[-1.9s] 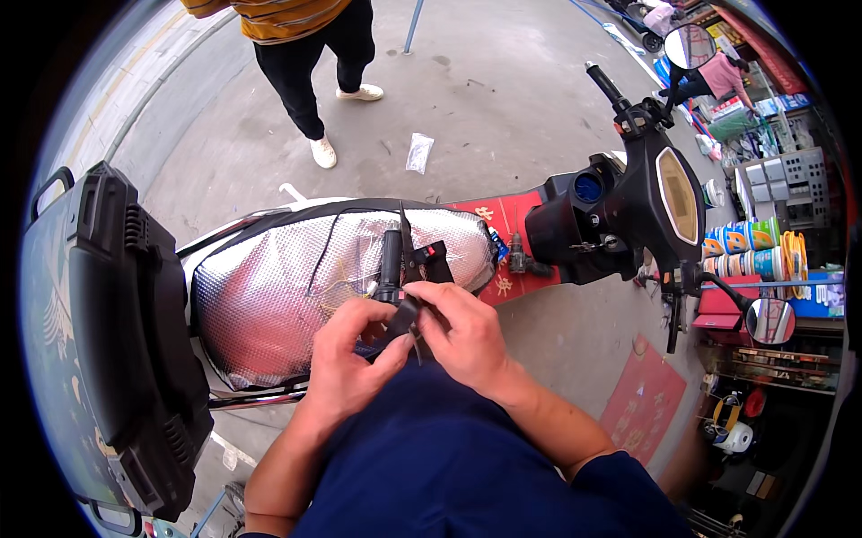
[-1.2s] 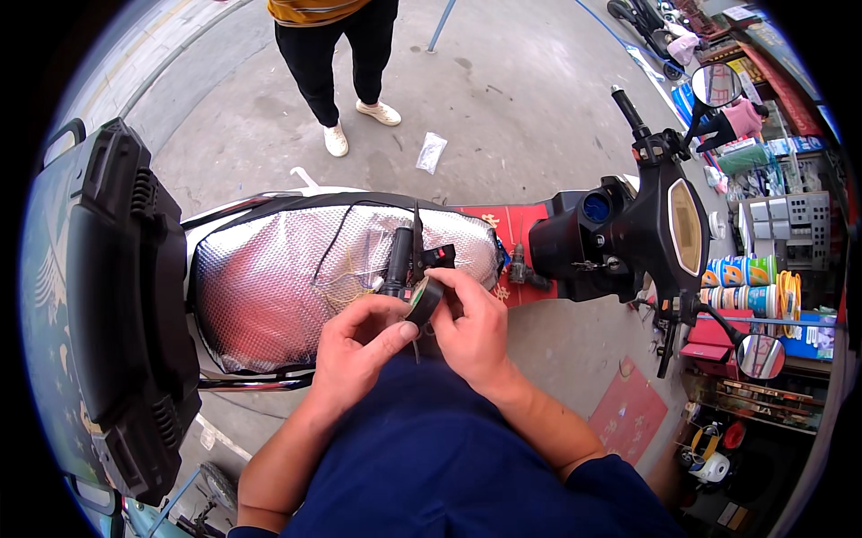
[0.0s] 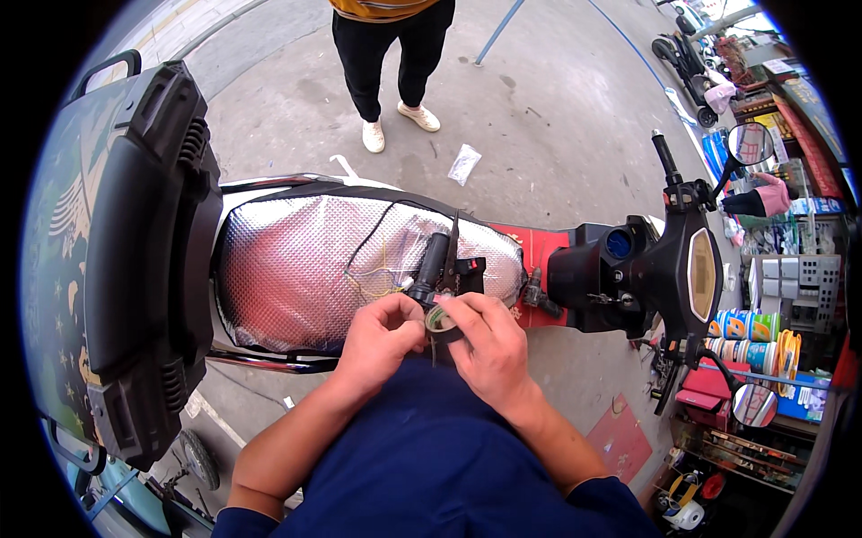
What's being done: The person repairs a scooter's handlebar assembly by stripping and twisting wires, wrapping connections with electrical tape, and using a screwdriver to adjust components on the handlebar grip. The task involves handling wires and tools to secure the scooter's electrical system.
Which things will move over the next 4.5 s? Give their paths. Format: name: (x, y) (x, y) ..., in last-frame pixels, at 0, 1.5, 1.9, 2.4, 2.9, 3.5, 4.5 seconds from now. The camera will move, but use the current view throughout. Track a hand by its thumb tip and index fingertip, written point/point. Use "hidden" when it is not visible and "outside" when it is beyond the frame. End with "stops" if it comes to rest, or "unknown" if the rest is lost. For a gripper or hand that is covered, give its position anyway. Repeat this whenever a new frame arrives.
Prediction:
roll of black electrical tape: (442, 323) (488, 335) (474, 339) (506, 329) (560, 281) (515, 305) (433, 256)
left hand: (422, 326)/(423, 322) (414, 340)/(421, 311) (455, 363)/(445, 325) (471, 368)/(464, 355) (489, 370)/(491, 323) (510, 328)/(504, 350) (352, 311)/(394, 341)
right hand: (457, 331)/(453, 303) (491, 343)/(490, 324) (471, 333)/(466, 319) (500, 305)/(500, 306) (559, 255)/(537, 274) (509, 279)/(500, 275) (409, 281)/(409, 265)

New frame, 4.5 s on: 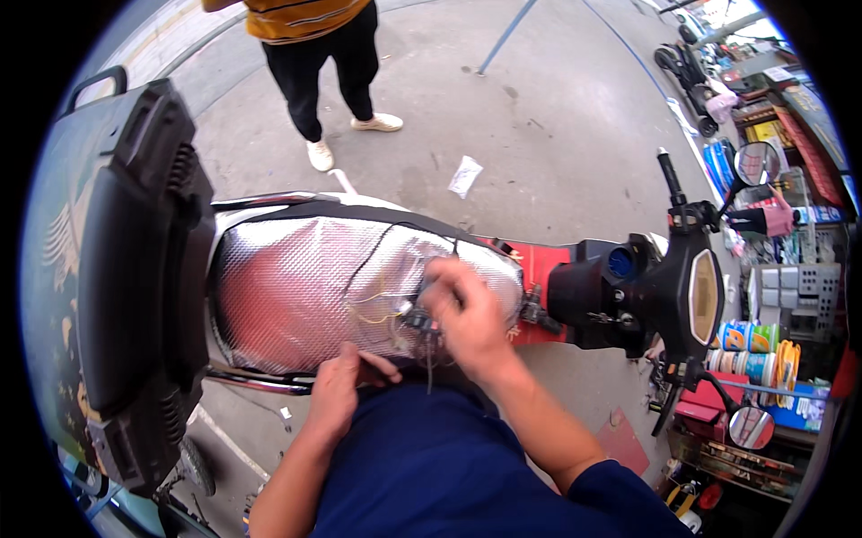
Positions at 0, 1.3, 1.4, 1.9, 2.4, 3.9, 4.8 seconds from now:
roll of black electrical tape: (430, 285) hidden hidden hidden hidden (495, 292) (495, 292)
throttle cable with thin coloured wires: (370, 307) (355, 319) (362, 316) (359, 321) (357, 326) (383, 322) (390, 322)
strip of black electrical tape: (368, 370) (361, 332) (360, 329) (370, 346) (369, 346) (394, 346) (400, 348)
left hand: (347, 342)/(389, 369) (330, 328)/(338, 324) (339, 331)/(347, 322) (350, 345)/(346, 327) (356, 352)/(356, 341) (374, 329)/(379, 340) (387, 332)/(388, 344)
right hand: (405, 312)/(405, 294) (361, 313)/(355, 316) (368, 324)/(361, 327) (361, 330)/(363, 338) (360, 330)/(362, 338) (391, 329)/(401, 348) (398, 334)/(411, 351)

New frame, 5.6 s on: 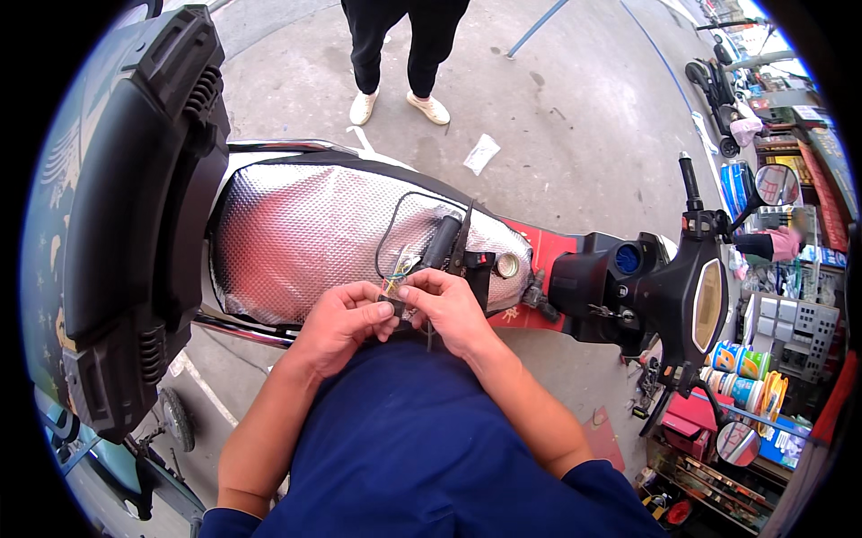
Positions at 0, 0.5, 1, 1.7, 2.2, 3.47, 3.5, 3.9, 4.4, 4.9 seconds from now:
throttle cable with thin coloured wires: (392, 281) (389, 279) (381, 278) (370, 282) (367, 284) (379, 278) stops
strip of black electrical tape: (393, 305) (381, 297) (382, 289) (374, 299) (371, 300) (377, 300) (377, 300) (368, 288) (376, 295) (377, 298)
left hand: (386, 302)/(387, 301) (380, 297)/(382, 293) (371, 284)/(379, 289) (364, 288)/(364, 294) (358, 288)/(365, 295) (382, 307)/(380, 300) (383, 307)/(381, 301) (376, 296)/(377, 295) stops
right hand: (403, 290)/(401, 288) (397, 305)/(399, 298) (395, 292)/(399, 296) (380, 285)/(376, 292) (377, 293)/(375, 298) (382, 291)/(386, 301) (381, 290)/(385, 301) (394, 288)/(384, 291) (388, 283)/(384, 291) (385, 290)/(382, 293)

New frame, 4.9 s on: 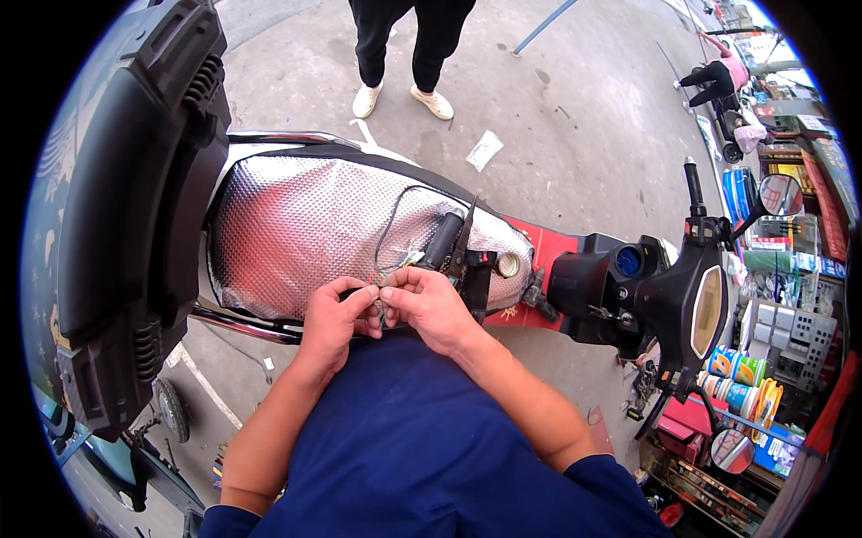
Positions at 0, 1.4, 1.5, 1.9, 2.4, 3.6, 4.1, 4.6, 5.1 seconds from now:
strip of black electrical tape: (377, 295) hidden hidden (400, 293) (398, 293) (394, 286) (395, 289) (392, 292) (386, 296)
left hand: (374, 287)/(378, 294) (387, 325)/(402, 281) (389, 324)/(403, 280) (385, 295)/(395, 285) (380, 290)/(380, 280) (384, 288)/(386, 272) (383, 289)/(385, 276) (393, 297)/(387, 276) (391, 303)/(383, 278)
right hand: (386, 286)/(383, 289) (380, 303)/(389, 287) (384, 303)/(391, 291) (414, 290)/(409, 290) (414, 293)/(413, 290) (403, 291)/(412, 292) (409, 278)/(406, 282) (410, 291)/(417, 281) (400, 298)/(407, 287)

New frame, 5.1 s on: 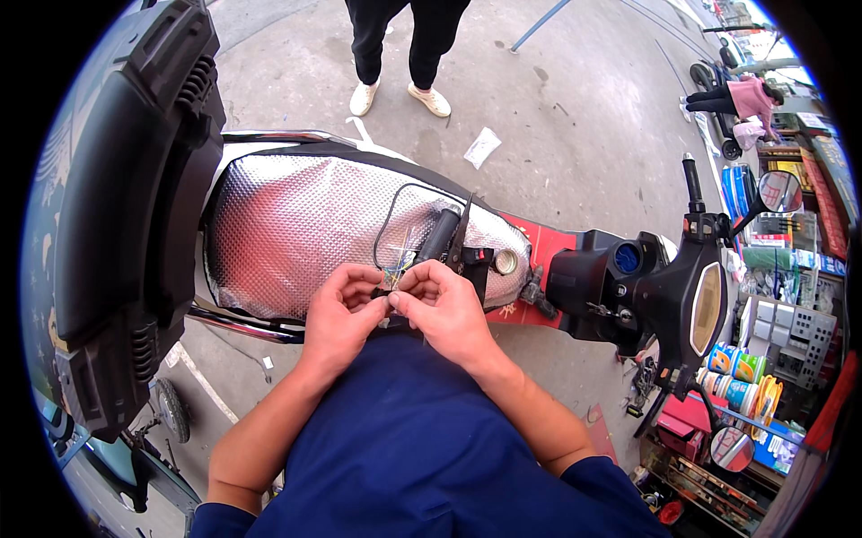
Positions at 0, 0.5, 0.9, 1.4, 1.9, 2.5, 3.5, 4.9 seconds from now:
strip of black electrical tape: (382, 295) (387, 298) (390, 301) (392, 304) (393, 302) (387, 287) (394, 290) (403, 290)
left hand: (387, 302)/(380, 277) (391, 305)/(379, 272) (386, 308)/(379, 271) (390, 315)/(378, 268) (402, 317)/(382, 262) (385, 291)/(370, 261) (381, 284)/(369, 259) (369, 275)/(368, 263)
right hand: (397, 297)/(403, 286) (401, 298)/(404, 288) (404, 300)/(408, 288) (409, 301)/(411, 286) (419, 278)/(414, 273) (400, 281)/(394, 287) (402, 282)/(402, 286) (392, 283)/(390, 282)

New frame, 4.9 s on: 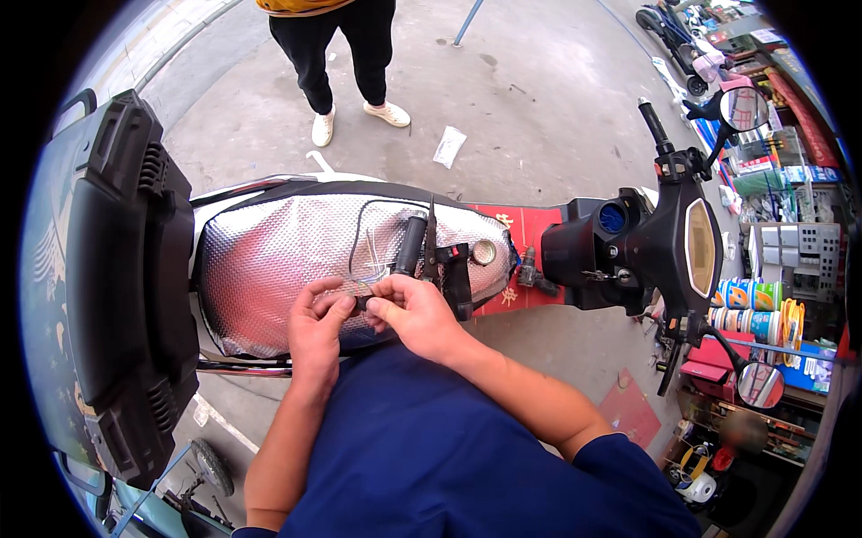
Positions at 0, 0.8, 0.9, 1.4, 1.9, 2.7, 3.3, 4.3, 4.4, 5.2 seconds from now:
roll of black electrical tape: (483, 252) (483, 252) (483, 252) (491, 249) (418, 302) (409, 305) (403, 299) (474, 330) (503, 284) (517, 313)
throttle cable with thin coloured wires: (365, 286) (390, 285) (374, 283) (329, 280) stops
strip of black electrical tape: (361, 304) (372, 301) (347, 296) (313, 303) stops
left hand: (348, 297)/(345, 287) (339, 303)/(338, 293) (321, 298)/(318, 289) (278, 302)/(270, 288) (413, 351)/(401, 332) (382, 330)/(388, 330) (379, 322)/(373, 306) (379, 287)/(372, 275) (382, 322)/(397, 261) (492, 363)/(479, 355)
right hand: (370, 299)/(369, 299) (362, 308)/(362, 296) (380, 297)/(375, 284) (489, 250)/(488, 242) (410, 300)/(408, 289) (410, 302)/(410, 299) (415, 292)/(416, 312) (475, 339)/(474, 319) (505, 284)/(501, 266) (513, 287)/(501, 291)

